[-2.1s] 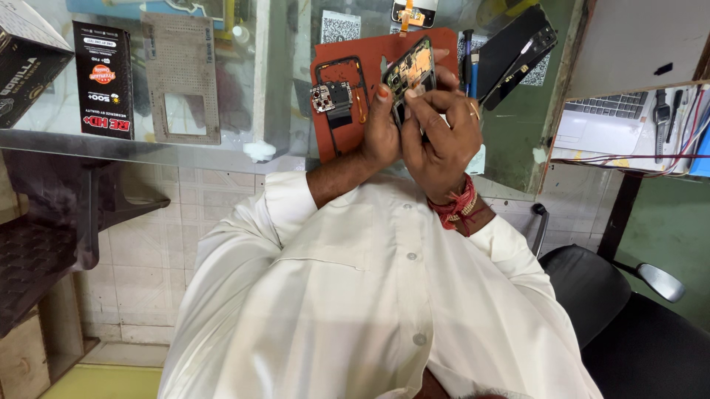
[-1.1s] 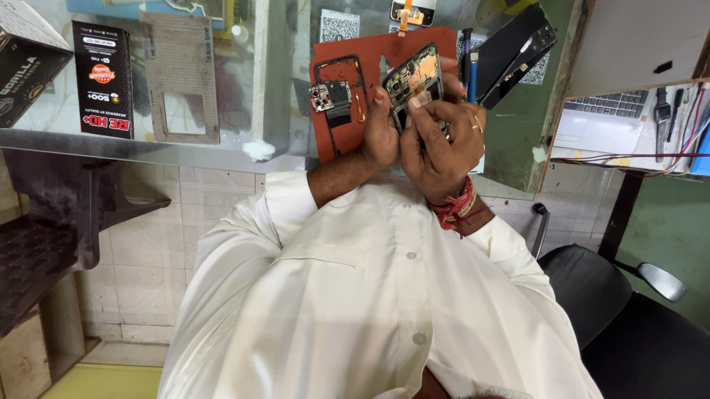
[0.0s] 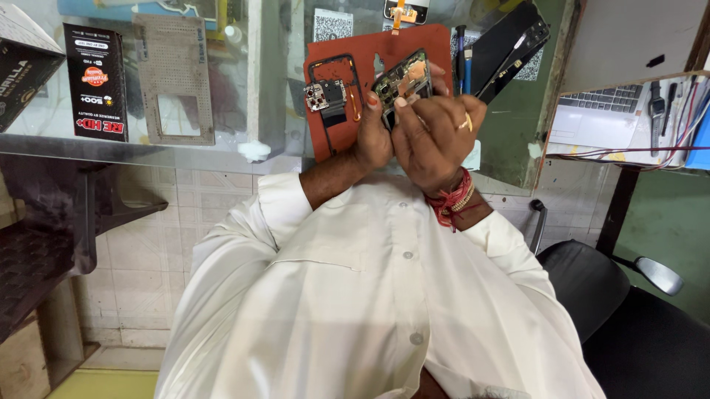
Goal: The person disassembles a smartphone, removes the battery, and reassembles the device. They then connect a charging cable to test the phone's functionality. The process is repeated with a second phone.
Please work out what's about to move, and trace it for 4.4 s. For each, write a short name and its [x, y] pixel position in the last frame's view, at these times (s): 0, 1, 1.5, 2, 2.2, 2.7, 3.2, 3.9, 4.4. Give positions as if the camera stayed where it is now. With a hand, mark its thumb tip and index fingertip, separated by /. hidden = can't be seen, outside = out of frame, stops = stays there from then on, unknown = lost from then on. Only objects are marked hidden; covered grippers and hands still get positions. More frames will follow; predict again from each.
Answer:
smartphone with printed screen film: [403, 86] [372, 90] [381, 90] [383, 95] [384, 95] [381, 97] [379, 97] [385, 88] [387, 99]
silver phone battery: hidden [432, 119] [393, 126] [392, 124] [392, 124] [387, 124] [385, 126] [392, 115] [398, 117]
left hand: [365, 95]/[438, 72] [323, 75]/[396, 39] [335, 88]/[404, 53] [338, 96]/[408, 54] [339, 97]/[411, 53] [342, 104]/[408, 57] [337, 100]/[403, 55] [357, 80]/[390, 46] [375, 107]/[385, 74]
right hand: [400, 112]/[400, 98] [422, 135]/[448, 95] [383, 142]/[403, 82] [381, 139]/[397, 83] [380, 139]/[397, 83] [377, 138]/[394, 86] [378, 140]/[391, 88] [382, 131]/[394, 98] [404, 125]/[404, 98]

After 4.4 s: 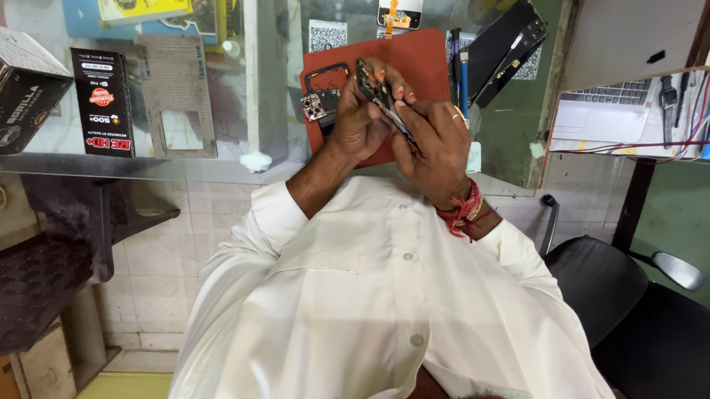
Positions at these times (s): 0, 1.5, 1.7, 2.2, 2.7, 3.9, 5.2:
smartphone with printed screen film: [384, 103] [400, 115] stops
left hand: [373, 111]/[381, 80] [408, 95]/[400, 86] [407, 95]/[400, 86] [412, 96]/[403, 83] [423, 91]/[414, 79] stops
right hand: [401, 128]/[399, 102] [419, 122]/[419, 121] [418, 122]/[418, 120] [419, 121]/[419, 121] [427, 118]/[427, 118] stops

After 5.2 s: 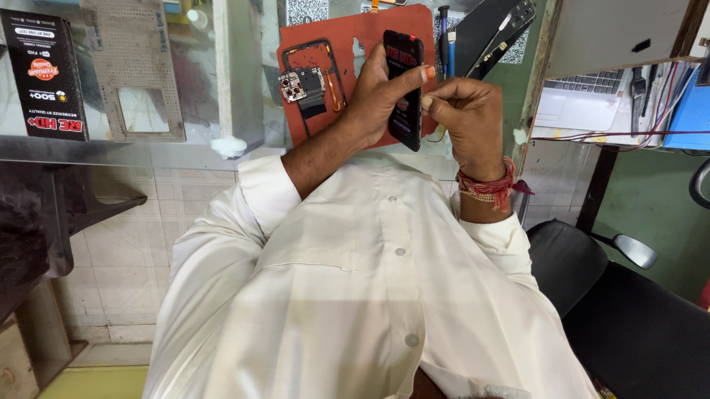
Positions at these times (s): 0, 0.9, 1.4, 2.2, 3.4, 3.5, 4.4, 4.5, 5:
smartphone with printed screen film: [404, 90] [402, 91] [402, 90] [415, 84] [411, 57] [407, 52] [377, 42] stops
left hand: [424, 69]/[411, 54] [421, 71]/[408, 56] [424, 63]/[410, 51] [377, 47]/[437, 62] [382, 58]/[429, 47] [375, 53]/[428, 39] outside/[418, 42] outside/[416, 44] [339, 11]/[412, 45]
right hand: [425, 101]/[426, 101] [423, 100]/[425, 101] [424, 94]/[424, 91] [434, 76]/[433, 73] [410, 101]/[440, 71] [407, 101]/[435, 74] [378, 95]/[413, 78] [377, 94]/[415, 75] [411, 99]/[427, 91]

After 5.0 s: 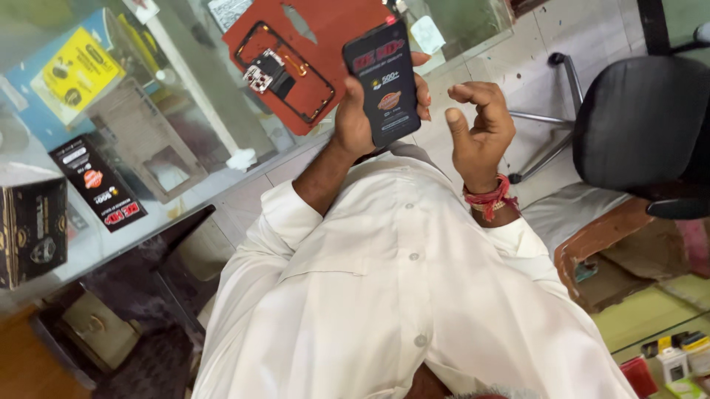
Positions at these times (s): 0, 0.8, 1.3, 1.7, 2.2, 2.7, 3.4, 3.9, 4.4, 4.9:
smartphone with printed screen film: [384, 83] [638, 67] [616, 96] [612, 104] [598, 61] [536, 37] [511, 43] [518, 61] [515, 76] [497, 75]
red charging cable with green and white plug: hidden hidden hidden hidden [604, 89] [565, 171] [578, 174] [640, 137] [632, 107] [593, 92]
left hand: [342, 82]/[422, 55] [624, 41]/[679, 61] [594, 86]/[639, 73] [583, 100]/[629, 78] [568, 36]/[628, 29] [511, 1]/[556, 16] [471, 16]/[532, 16] [477, 52]/[540, 24] [477, 87]/[524, 29] [454, 87]/[495, 33]
right hand: [445, 109]/[457, 90] outside outside outside [587, 93]/[591, 96] [558, 174]/[559, 172] [578, 181]/[581, 170] [622, 117]/[624, 111] [629, 110]/[611, 92] [596, 98]/[588, 85]

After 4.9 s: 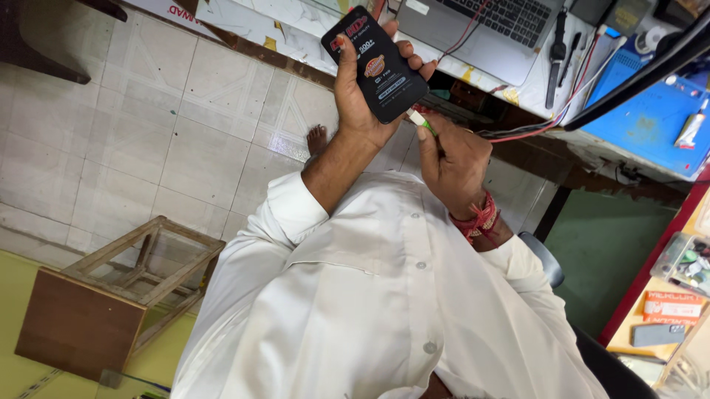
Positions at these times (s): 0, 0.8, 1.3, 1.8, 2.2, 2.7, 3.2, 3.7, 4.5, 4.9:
smartphone with printed screen film: [374, 64] [371, 64] [348, 51] [321, 27] [318, 28] [314, 55] [318, 54] [316, 58] [300, 59] [314, 57]
red charging cable with green and white plug: [422, 121] [423, 127] [396, 109] [386, 98] [382, 102] [370, 120] [368, 126] [364, 128] [356, 125] [362, 125]
red work mat: outside outside outside outside outside outside outside outside [291, 8] [319, 26]
black phone midframe with camera cover: outside outside outside outside outside outside outside outside [250, 6] [275, 10]
blue-handled repair tool: outside outside outside outside outside [404, 15] [433, 3] [434, 2] stops
left hand: [336, 43]/[391, 27] [366, 50]/[395, 26] [303, 39]/[368, 2] [325, 28]/outside [331, 30]/outside [323, 65]/[348, 23] [292, 56]/[357, 22] [284, 55]/[355, 26] [277, 55]/[342, 21] [293, 49]/[355, 20]
right hand: [421, 127]/[421, 112] [416, 130]/[421, 119] [403, 144]/[402, 126] [407, 114]/[409, 104] [395, 114]/[401, 104] [378, 43]/[399, 27] [412, 43]/[414, 16] [391, 21]/outside [366, 3]/outside [394, 42]/outside

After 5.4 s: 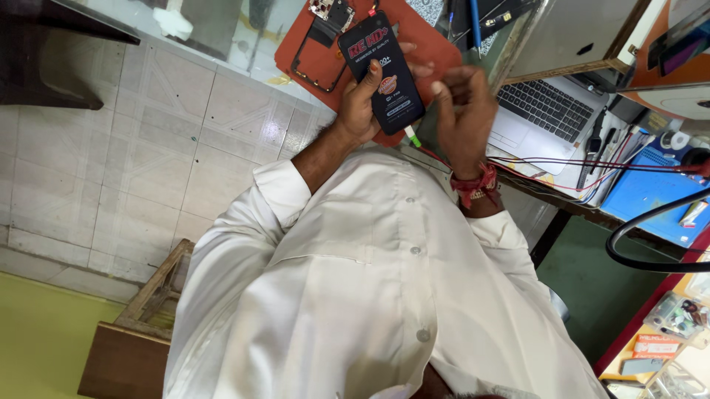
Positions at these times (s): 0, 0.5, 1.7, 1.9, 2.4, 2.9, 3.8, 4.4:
smartphone with printed screen film: [382, 73] [396, 75] [423, 71] [427, 68] [439, 69] stops
red charging cable with green and white plug: [414, 139] [426, 141] hidden hidden [453, 130] stops
left hand: [371, 60]/[409, 45] [383, 58]/[418, 62] [372, 110]/[367, 94] [363, 105]/[359, 88] [298, 37]/[288, 29] [297, 32]/[285, 20] [299, 36]/[291, 31] [297, 36]/[290, 30]
right hand: [432, 84]/[447, 71] [417, 99]/[414, 83] [430, 99]/[449, 81] [440, 95]/[462, 74] [440, 128]/[461, 120] [444, 130]/[458, 125] stops

